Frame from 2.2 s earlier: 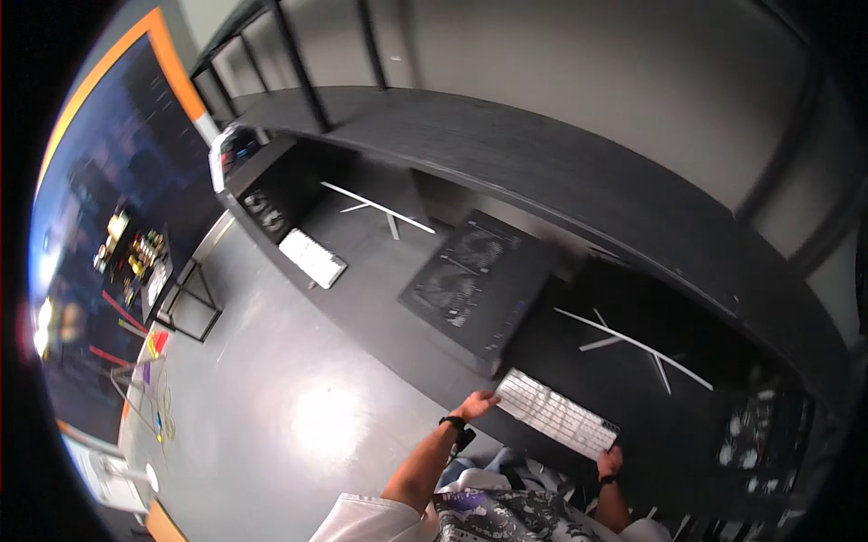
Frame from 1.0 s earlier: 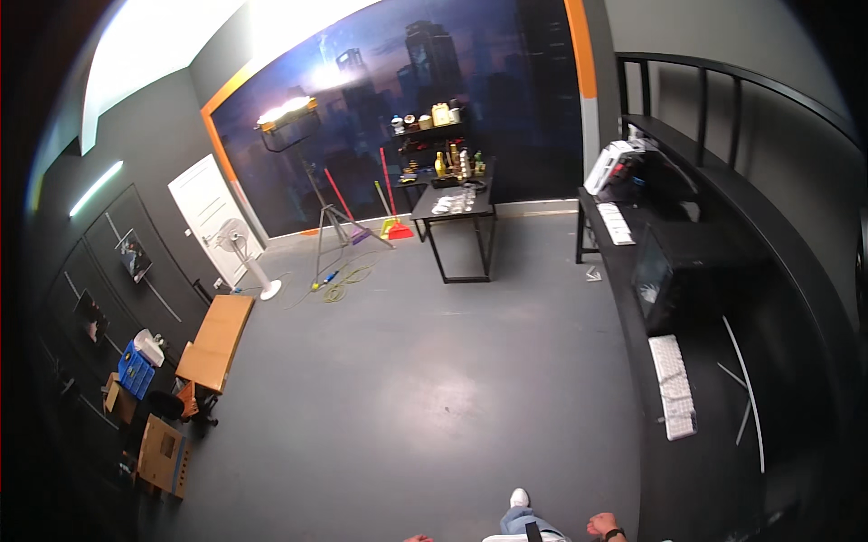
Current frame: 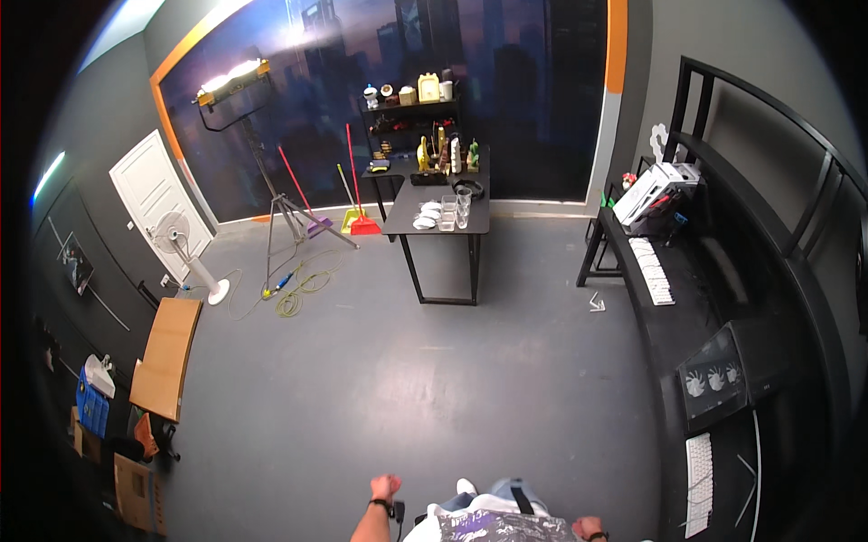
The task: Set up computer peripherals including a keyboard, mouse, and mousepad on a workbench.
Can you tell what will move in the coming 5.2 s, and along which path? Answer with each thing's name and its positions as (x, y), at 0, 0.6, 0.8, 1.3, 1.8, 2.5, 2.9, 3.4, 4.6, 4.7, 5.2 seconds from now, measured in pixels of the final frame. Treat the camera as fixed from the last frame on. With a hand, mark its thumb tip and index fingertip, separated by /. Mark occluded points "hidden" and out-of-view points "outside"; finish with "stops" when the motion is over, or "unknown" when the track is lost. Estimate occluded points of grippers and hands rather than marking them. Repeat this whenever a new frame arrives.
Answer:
white wired mouse: (423, 224) (423, 224) (423, 224) (423, 224) (447, 224) (437, 232) (468, 232) (558, 257) (567, 262) (527, 265) (449, 253)
left hand: (392, 473)/(396, 474) (434, 383)/(437, 387) (423, 366)/(425, 369) (430, 299)/(426, 285) (438, 298)/(447, 272) (434, 304)/(430, 301) (456, 296)/(454, 289) (533, 308)/(538, 294) (529, 355)/(527, 336) (500, 358)/(492, 339) (440, 340)/(433, 321)
right hand: (576, 519)/(575, 522) (546, 456)/(543, 457) (531, 417)/(529, 419) (478, 345)/(477, 347) (441, 339)/(442, 340) (447, 320)/(448, 322) (473, 290)/(461, 300) (546, 301)/(538, 306) (570, 351)/(561, 356) (556, 354)/(548, 360) (523, 348)/(519, 353)

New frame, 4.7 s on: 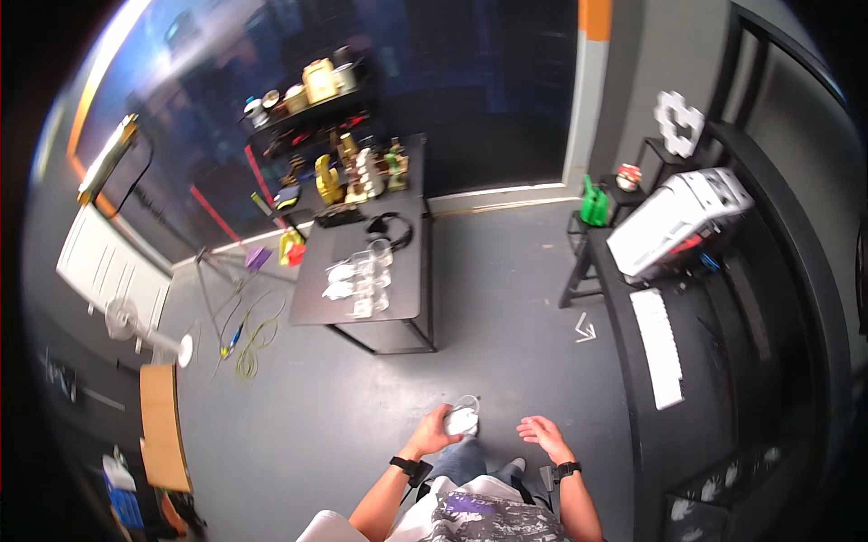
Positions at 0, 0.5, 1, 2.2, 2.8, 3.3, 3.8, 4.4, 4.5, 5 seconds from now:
white wired mouse: (461, 419) (368, 370) (356, 321) (354, 276) (354, 276) hidden hidden hidden hidden hidden
black mousepad: (350, 243) (350, 243) (350, 243) (393, 245) (351, 207) (351, 189) (420, 263) (525, 380) (539, 396) (664, 452)
left hand: (464, 437)/(454, 412) (399, 408)/(388, 386) (380, 366)/(389, 350) (402, 275)/(395, 279) (365, 248)/(371, 240) (375, 256)/(377, 258) (426, 275)/(428, 276) (511, 333)/(512, 331) (524, 344)/(525, 341) (605, 395)/(610, 395)
right hand: (532, 420)/(524, 423) (494, 410)/(491, 411) (444, 389)/(446, 385) (434, 354)/(441, 348) (429, 326)/(437, 319) (422, 277)/(456, 258) (471, 319)/(489, 315) (532, 396)/(550, 400) (536, 408)/(554, 413) (588, 452)/(603, 451)

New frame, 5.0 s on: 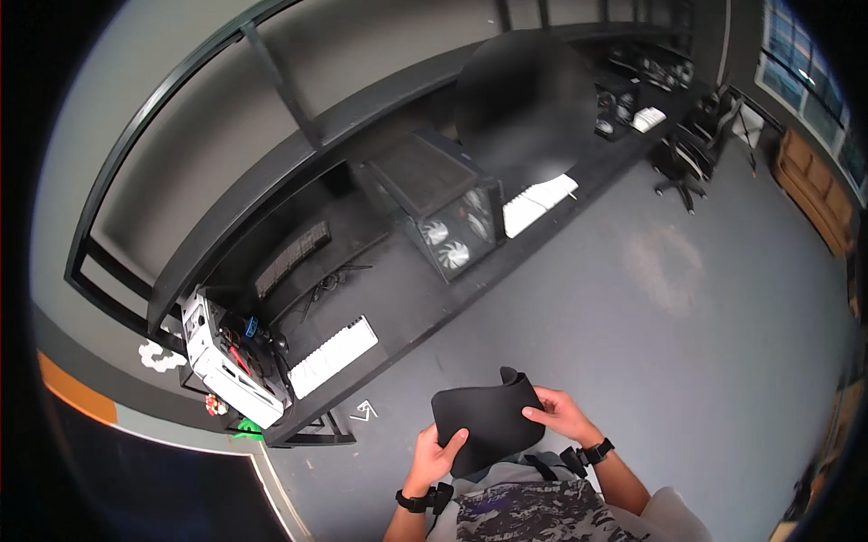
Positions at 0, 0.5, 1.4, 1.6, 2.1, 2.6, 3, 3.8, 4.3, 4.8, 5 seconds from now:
black mousepad: (487, 424) (468, 400) (393, 454) (388, 450) (382, 429) (418, 371) (497, 336) (630, 247) (659, 203) (655, 227) (665, 197)
black mousepad: hidden (444, 348) (463, 371) (477, 367) (449, 358) (409, 315) stops
black mousepad: hidden hidden hidden hidden hidden hidden hidden (643, 248) (704, 232) (723, 198) (696, 209)
left hand: (468, 433)/(466, 426) (426, 415)/(450, 403) (385, 485)/(395, 481) (381, 470)/(392, 468) (376, 444)/(387, 448) (399, 401)/(403, 393) (457, 369)/(462, 358) (566, 254)/(581, 259) (614, 209)/(623, 215) (626, 232)/(634, 240) (639, 233)/(641, 231)
right hand: (526, 412)/(518, 397) (493, 374)/(479, 362) (485, 367)/(485, 353) (503, 359)/(507, 345) (479, 355)/(477, 340) (463, 370)/(455, 343) (526, 347)/(520, 326) (639, 293)/(640, 277) (723, 270)/(724, 264) (732, 226)/(733, 218) (713, 217)/(711, 212)

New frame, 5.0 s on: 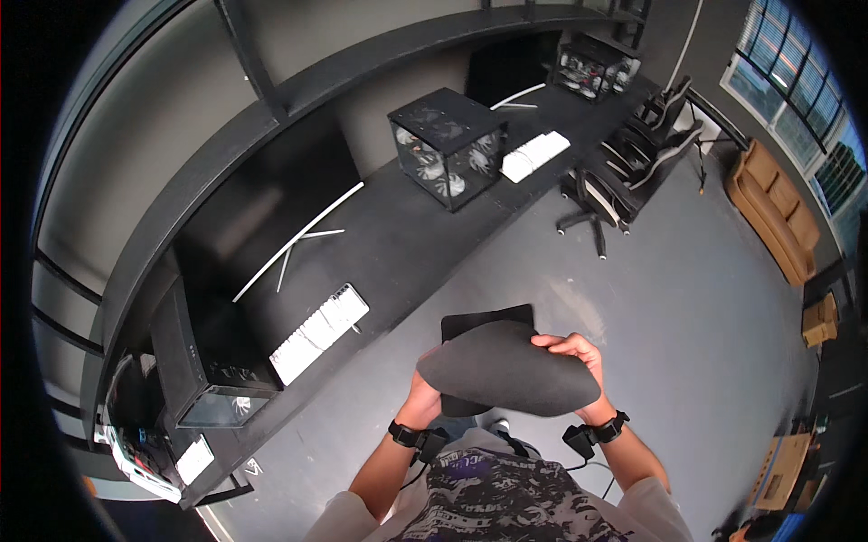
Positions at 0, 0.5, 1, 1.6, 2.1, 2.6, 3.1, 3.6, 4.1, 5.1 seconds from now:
black mousepad: (475, 329) (417, 366) (392, 414) (418, 441) (390, 467) (410, 457) (423, 495) (426, 531) outside outside
black mousepad: (510, 369) (360, 315) (396, 324) (486, 301) (463, 309) (462, 308) (469, 265) stops
left hand: (450, 355)/(458, 346) (391, 355)/(408, 352) (372, 420)/(386, 417) (399, 457)/(408, 450) (373, 483)/(384, 478) (394, 481)/(409, 478) (415, 510)/(426, 503) outside outside outside
right hand: (554, 362)/(554, 352) (509, 314)/(510, 300) (463, 303)/(463, 296) (517, 282)/(517, 279) (507, 296)/(507, 292) (499, 294)/(496, 286) (521, 287)/(518, 285) (429, 419)/(427, 416) (359, 448)/(351, 424) (320, 446)/(310, 441)

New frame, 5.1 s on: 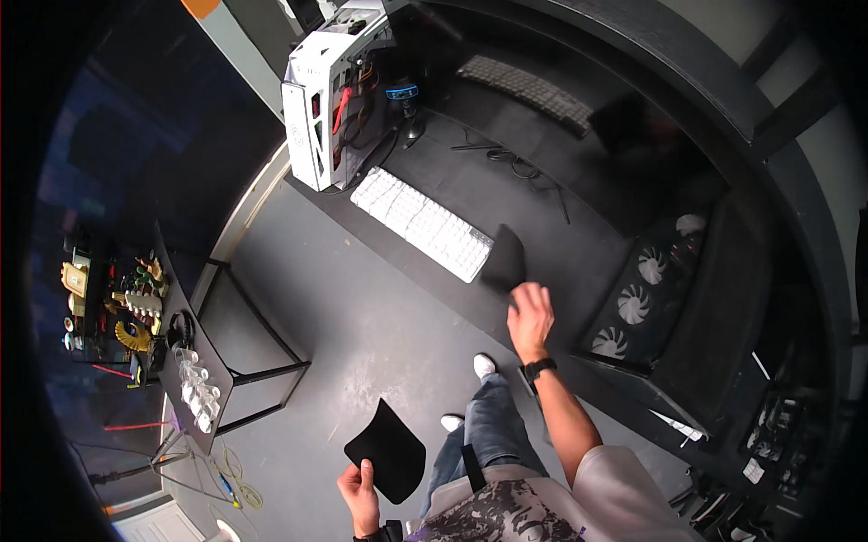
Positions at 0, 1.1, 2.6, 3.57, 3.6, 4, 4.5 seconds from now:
black mousepad: (387, 451) (396, 438) (519, 409) (627, 514) (625, 516) (670, 504) (801, 488)
black mousepad: (505, 262) (514, 286) (559, 440) stops
left hand: (368, 460)/(375, 476) (376, 446)/(382, 461) (463, 374)/(461, 378) (650, 338)/(663, 314) (650, 338)/(663, 314) (628, 333)/(648, 307) (614, 308)/(617, 289)
right hand: (514, 305)/(519, 295) (537, 302)/(545, 305) (495, 368)/(497, 333) (572, 477)/(565, 487) (571, 480)/(564, 490) (604, 484)/(594, 498) (720, 475)/(716, 480)

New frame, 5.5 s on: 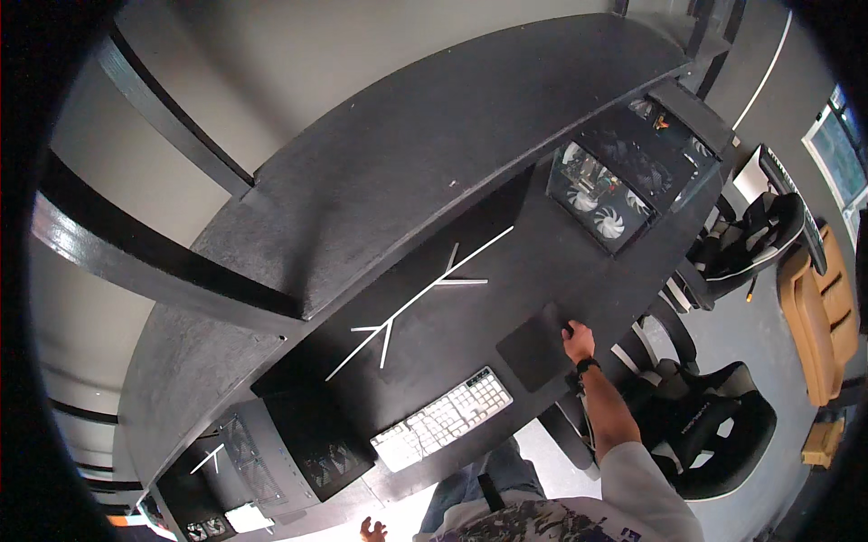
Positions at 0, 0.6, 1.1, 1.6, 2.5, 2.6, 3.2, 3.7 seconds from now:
black mousepad: (536, 348) (557, 375) (557, 375) hidden hidden hidden hidden hidden
left hand: (376, 521)/(368, 514) (411, 515)/(411, 512) (508, 541)/(509, 536) (567, 530)/(570, 525) (564, 529)/(569, 527) outside outside outside
right hand: (567, 330)/(572, 321) (568, 374)/(569, 371) (556, 388)/(560, 389) (443, 457)/(445, 456) (447, 458)/(451, 457) (447, 468)/(449, 466) (428, 528)/(430, 526) outside

